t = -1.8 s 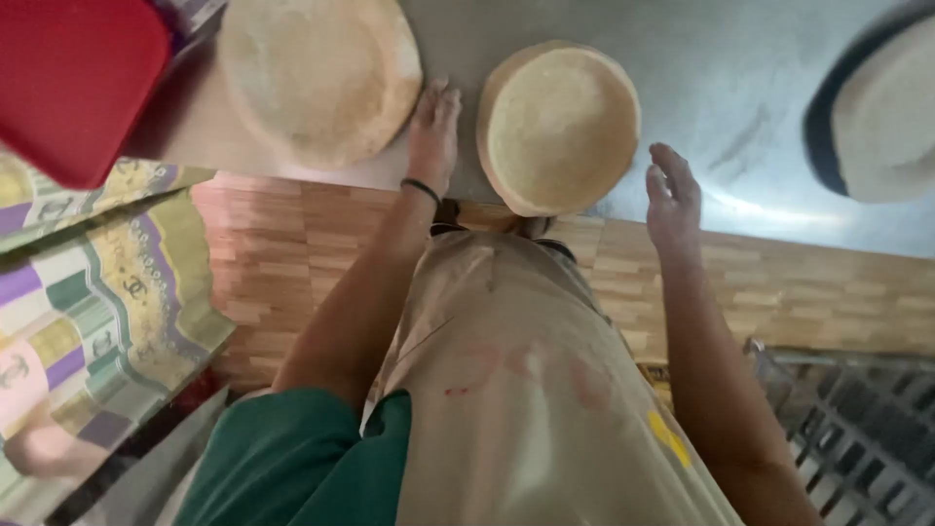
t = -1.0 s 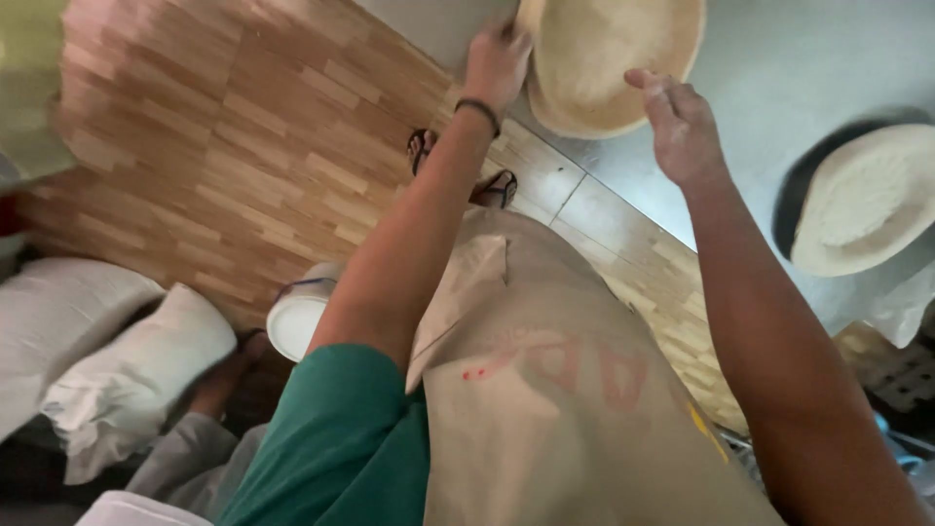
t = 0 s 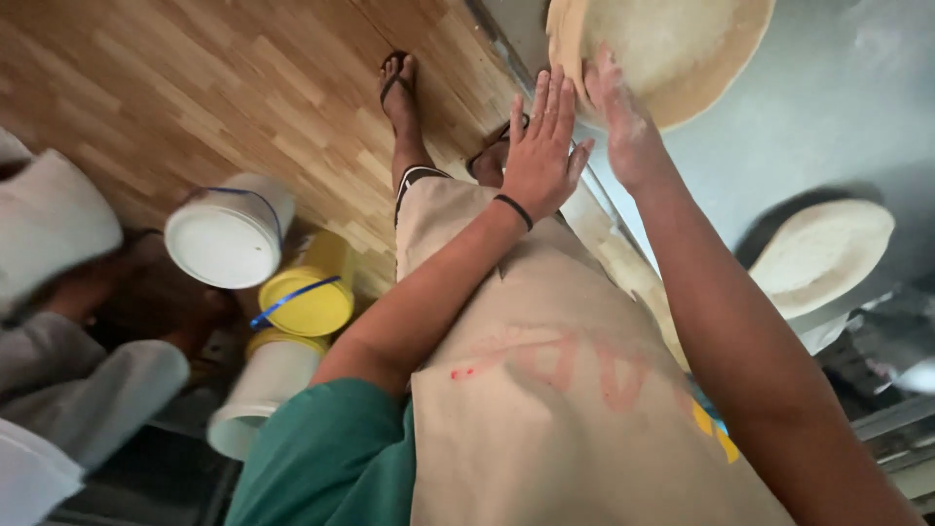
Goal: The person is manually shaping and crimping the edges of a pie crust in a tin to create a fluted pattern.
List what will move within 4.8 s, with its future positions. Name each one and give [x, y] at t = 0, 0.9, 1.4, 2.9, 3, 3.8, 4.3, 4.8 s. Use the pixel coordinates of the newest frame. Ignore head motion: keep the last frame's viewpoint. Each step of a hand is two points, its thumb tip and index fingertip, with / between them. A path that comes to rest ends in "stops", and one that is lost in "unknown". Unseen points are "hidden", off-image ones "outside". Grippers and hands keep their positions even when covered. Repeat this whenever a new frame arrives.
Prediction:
dough-lined pie tin: [660, 32] [675, 15] [685, 10] [678, 28] [682, 25] [682, 17] [684, 10] [685, 33]
left hand: [589, 138]/[571, 82] [601, 112]/[580, 45] [585, 90]/[590, 15] [550, 102]/[582, 24] [553, 92]/[592, 16] [558, 110]/[582, 36] [553, 94]/[581, 18] [552, 95]/[590, 27]
right hand: [611, 72]/[605, 48] [629, 31]/[603, 18] outside [652, 15]/[633, 7] [647, 9]/[625, 4] [664, 19]/[631, 6] outside [658, 21]/[630, 11]

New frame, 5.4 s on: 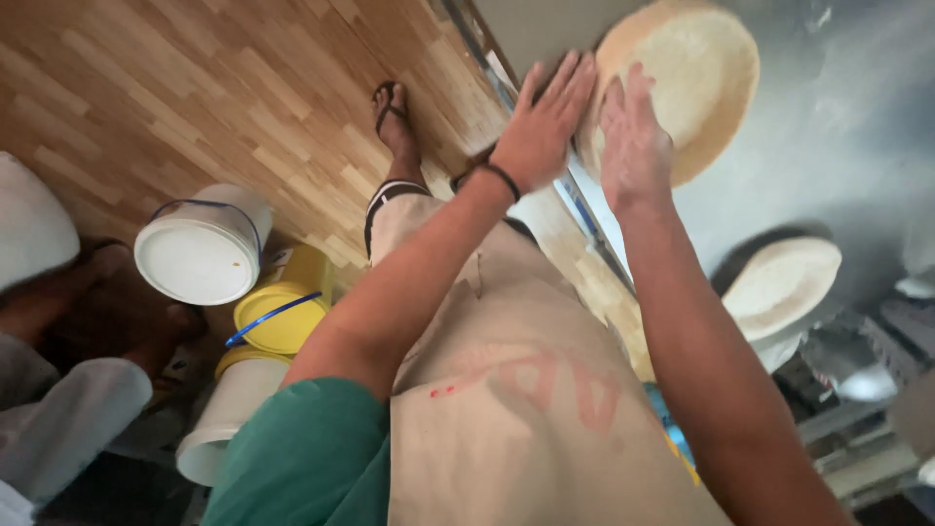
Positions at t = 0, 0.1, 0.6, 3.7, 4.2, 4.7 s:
dough-lined pie tin: [671, 95] [667, 98] [666, 96] [661, 140] [662, 142] [659, 147]
left hand: [556, 131]/[596, 68] [555, 130]/[595, 69] [554, 135]/[597, 81] [557, 145]/[604, 105] [568, 116]/[627, 77] [596, 110]/[646, 70]
right hand: [639, 75]/[639, 79] [651, 74]/[633, 65] [659, 87]/[635, 72] [630, 160]/[642, 108] [617, 151]/[619, 103] [614, 151]/[628, 114]

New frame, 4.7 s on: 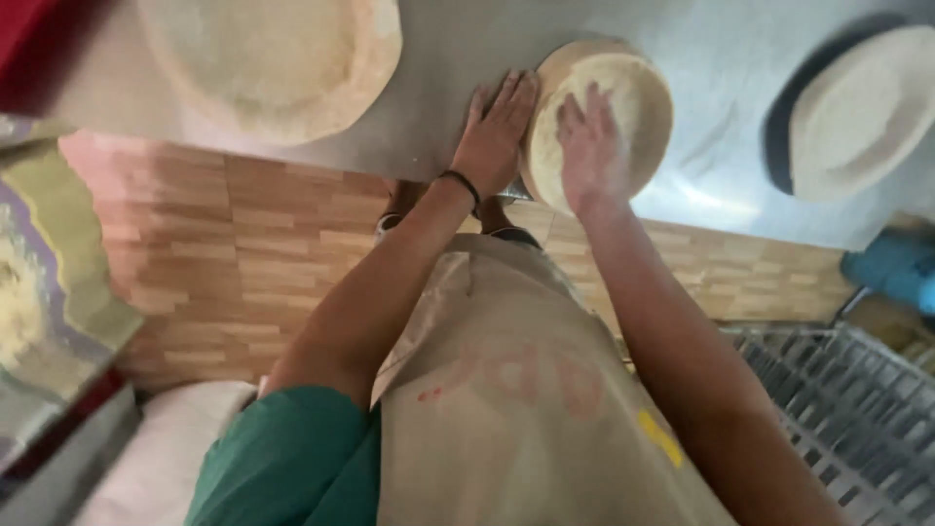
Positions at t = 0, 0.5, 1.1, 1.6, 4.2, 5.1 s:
dough-lined pie tin: [598, 126] [605, 140] [613, 139] [615, 139] [629, 137] [632, 140]
left hand: [523, 143]/[535, 90] [523, 143]/[546, 102] [529, 139]/[559, 96] [517, 155]/[559, 111] [531, 151]/[566, 104] [549, 124]/[583, 88]
right hand: [563, 156]/[556, 118] [568, 156]/[568, 124] [571, 156]/[569, 109] [568, 160]/[572, 110] [596, 159]/[597, 129] [619, 122]/[614, 96]

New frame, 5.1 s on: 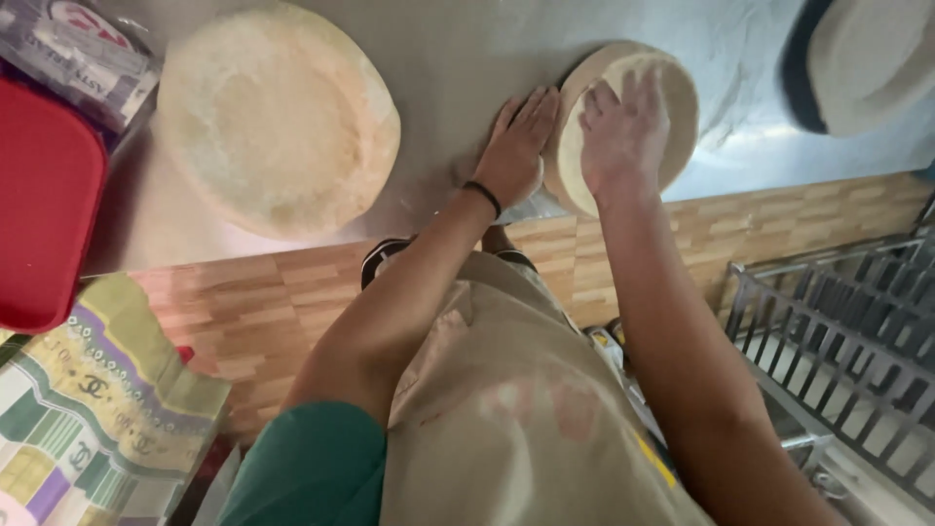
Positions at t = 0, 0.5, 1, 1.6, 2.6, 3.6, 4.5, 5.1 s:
dough-lined pie tin: [622, 127] [622, 121] [622, 123] [611, 107] [589, 90] [579, 100] [600, 100] [599, 105]
left hand: [537, 133]/[560, 91] [535, 131]/[565, 83] [523, 142]/[548, 96] [553, 116]/[566, 72] [549, 107]/[565, 57] [510, 110]/[484, 72] [620, 151]/[624, 155] [629, 153]/[631, 160]
right hand: [604, 116]/[593, 88] [676, 52]/[641, 53] [597, 157]/[577, 108] [614, 114]/[641, 78] [722, 220]/[720, 202] [630, 160]/[650, 126] [641, 161]/[644, 154] [639, 158]/[646, 154]

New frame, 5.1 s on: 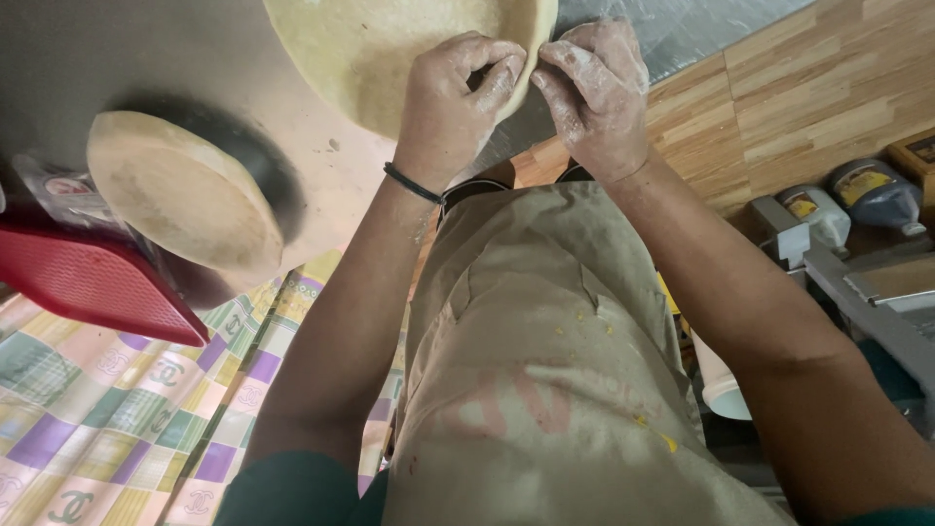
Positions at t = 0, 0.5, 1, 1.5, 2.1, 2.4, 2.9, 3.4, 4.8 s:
dough-lined pie tin: [411, 29] [411, 28] [413, 31] [411, 27] [410, 22] [406, 12] [408, 17] [407, 7] [404, 8]
left hand: [514, 62]/[527, 68] [514, 65]/[527, 72] [523, 68]/[531, 83] [503, 51]/[520, 58] [525, 49]/[538, 54] [497, 35]/[515, 32] [522, 33]/[536, 35] [511, 29]/[528, 29] [519, 12]/[534, 8]
right hand: [537, 61]/[543, 49] [539, 60]/[543, 51] [548, 57]/[546, 55] [548, 43]/[550, 29] [550, 32]/[550, 36] [565, 22]/[561, 14] [550, 23]/[550, 11] [559, 9]/[559, 11] outside

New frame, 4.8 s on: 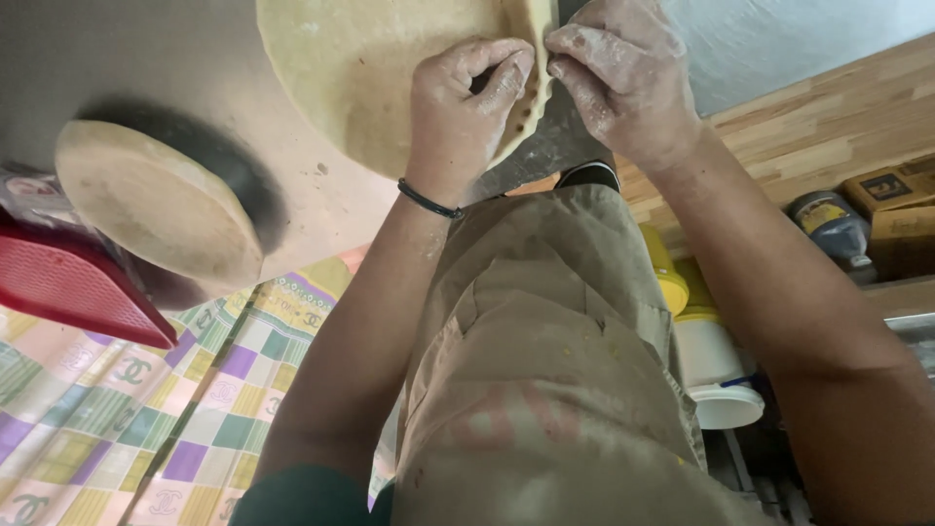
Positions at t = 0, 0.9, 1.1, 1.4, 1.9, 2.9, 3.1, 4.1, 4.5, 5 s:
dough-lined pie tin: [406, 51] [411, 43] [410, 48] [408, 50] [411, 51] [413, 48] [414, 57] [416, 53] [419, 57] [422, 63]
left hand: [520, 64]/[535, 62] [519, 59]/[536, 57] [521, 62]/[536, 67] [528, 60]/[543, 75] [511, 62]/[524, 53] [510, 67]/[523, 55] [526, 72]/[538, 60] [529, 78]/[547, 76] [550, 80]/[561, 93] [528, 76]/[538, 65]
right hand: [552, 50]/[551, 41] [565, 41]/[568, 31] [557, 45]/[559, 28] [550, 48]/[554, 38] [570, 46]/[570, 21] [580, 49]/[583, 24] [556, 58]/[558, 35] [562, 60]/[569, 35] [565, 68]/[566, 62] [570, 59]/[575, 38]

